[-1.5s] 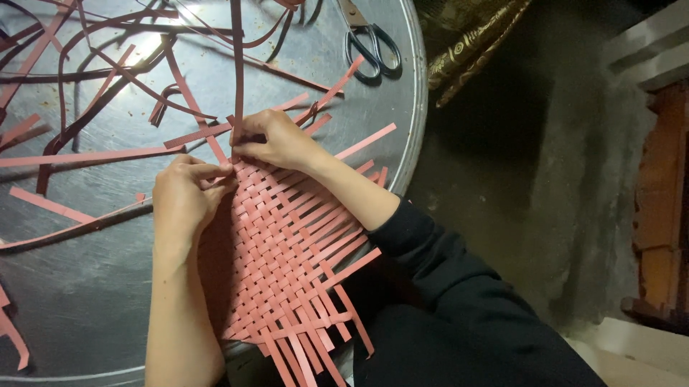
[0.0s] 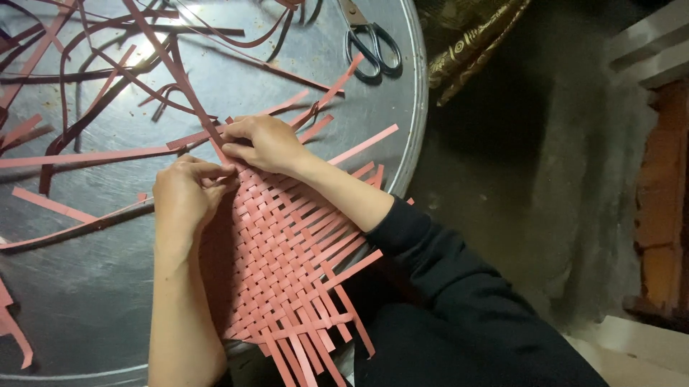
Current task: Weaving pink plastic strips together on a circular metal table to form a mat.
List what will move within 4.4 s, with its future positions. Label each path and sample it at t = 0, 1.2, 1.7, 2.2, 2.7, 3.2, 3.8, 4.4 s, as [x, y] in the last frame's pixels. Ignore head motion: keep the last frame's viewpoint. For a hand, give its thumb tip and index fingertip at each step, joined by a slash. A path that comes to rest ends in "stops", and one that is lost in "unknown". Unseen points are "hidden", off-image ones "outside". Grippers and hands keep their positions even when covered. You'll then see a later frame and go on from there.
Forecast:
pink plastic strip: hidden hidden hidden hidden hidden [258, 40] [223, 77] [215, 96]
left hand: [232, 186]/[232, 170] [230, 171]/[217, 156] [236, 177]/[228, 165] [235, 172]/[228, 161] [239, 153]/[234, 135] [239, 161]/[241, 150] [247, 157]/[245, 148] [249, 181]/[249, 146]
right hand: [222, 148]/[224, 148] [237, 163]/[241, 175] [185, 125]/[187, 134] [123, 65]/[129, 76] outside [257, 71]/[255, 50] [243, 114]/[238, 103] [252, 140]/[254, 115]

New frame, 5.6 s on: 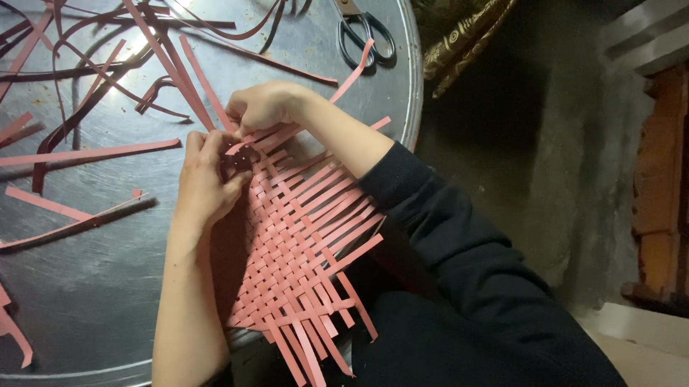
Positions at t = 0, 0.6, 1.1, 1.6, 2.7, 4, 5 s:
pink plastic strip: [208, 87] [205, 88] [202, 87] [194, 92] hidden hidden hidden
left hand: [251, 178]/[239, 142] [249, 174]/[237, 141] [247, 171]/[235, 141] [248, 172]/[239, 139] [252, 173]/[233, 130] [228, 161]/[239, 136] [227, 151]/[238, 139]
right hand: [243, 134]/[246, 138] [240, 137]/[246, 139] [242, 135]/[244, 138] [248, 140]/[244, 145] [272, 139]/[280, 134] [264, 137]/[267, 129] [274, 126]/[275, 126]

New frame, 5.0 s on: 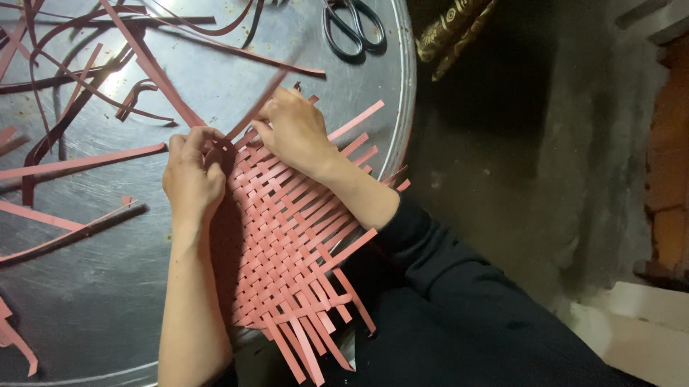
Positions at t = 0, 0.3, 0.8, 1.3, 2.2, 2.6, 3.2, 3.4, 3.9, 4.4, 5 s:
pink plastic strip: hidden hidden hidden [190, 79] [249, 70] [236, 73] [243, 78] [245, 77] [245, 81] stops
left hand: [213, 154]/[222, 141] [208, 168]/[217, 141] [208, 168]/[214, 144] [207, 167]/[215, 142] [208, 164]/[217, 140] [209, 163]/[218, 140] [216, 152]/[220, 139] [228, 149]/[221, 135] [233, 148]/[225, 144] [232, 149]/[223, 140] [233, 141]/[228, 141]
right hand: [259, 125]/[261, 124] [232, 118]/[218, 102] [202, 119]/[196, 102] [221, 112]/[216, 120] [246, 115]/[246, 121] [238, 96]/[244, 89] [238, 127]/[230, 120] [237, 135]/[239, 130] [253, 130]/[243, 119] [255, 134]/[246, 131] [259, 133]/[256, 126]

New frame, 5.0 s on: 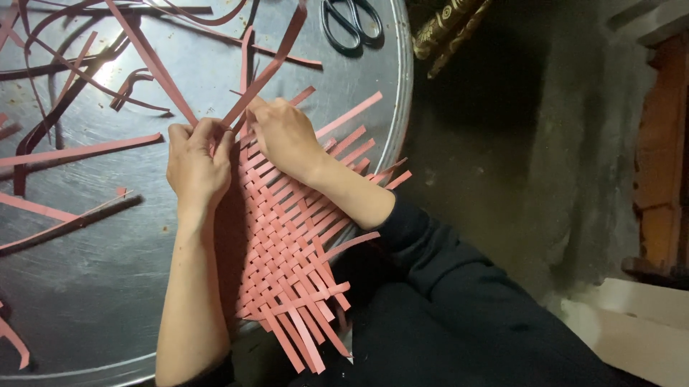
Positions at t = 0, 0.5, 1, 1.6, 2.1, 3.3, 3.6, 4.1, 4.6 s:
pink plastic strip: [244, 75] [244, 64] [294, 116] [246, 73] [216, 82] [180, 93] stops
left hand: [231, 133]/[226, 133] [227, 133]/[222, 131] [225, 133]/[222, 132] [219, 145]/[219, 130] stops
right hand: [258, 125]/[255, 119] [250, 123]/[252, 106] [246, 142]/[247, 134] [234, 128]/[236, 123] [233, 128]/[235, 117] [263, 135]/[260, 127] [261, 135]/[251, 123] [259, 162]/[242, 138] [259, 156]/[247, 141]

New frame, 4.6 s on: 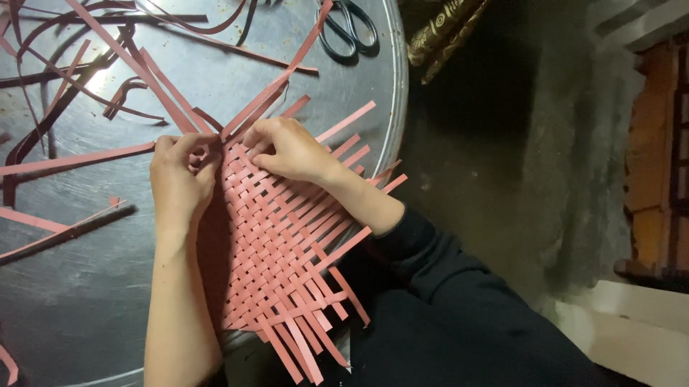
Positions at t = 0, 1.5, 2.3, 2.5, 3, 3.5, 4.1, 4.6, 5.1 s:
left hand: [217, 152]/[214, 139] [216, 153]/[216, 138] [217, 151]/[215, 136] [217, 149]/[217, 136] [218, 147]/[218, 136] [220, 149]/[221, 141] [221, 156]/[226, 138] [231, 164]/[248, 147] [230, 161]/[248, 162]
right hand: [257, 161]/[245, 147] [245, 162]/[240, 151] [240, 162]/[243, 147] [238, 159]/[240, 147] [244, 163]/[241, 155] [255, 166]/[249, 163] [264, 171]/[265, 171] [268, 158]/[266, 159] [266, 157]/[257, 148]

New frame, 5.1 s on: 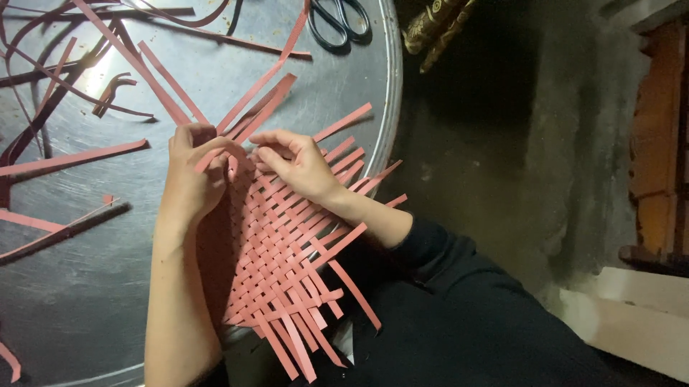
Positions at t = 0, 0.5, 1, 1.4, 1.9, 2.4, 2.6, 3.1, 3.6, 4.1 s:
left hand: [222, 157]/[241, 157] [230, 161]/[237, 153] [223, 155]/[237, 154] [223, 157]/[228, 151] [229, 159]/[204, 139] [237, 163]/[235, 147] [241, 165]/[243, 138] [230, 169]/[227, 133] [227, 149]/[220, 141] [221, 164]/[229, 144]
right hand: [257, 152]/[248, 143] [246, 171]/[237, 163] [250, 157]/[249, 148] [249, 161]/[248, 155] [241, 143]/[226, 125] [241, 158]/[225, 153] [244, 162]/[228, 158] [233, 164]/[230, 153] [239, 142]/[242, 135] [231, 140]/[236, 139]

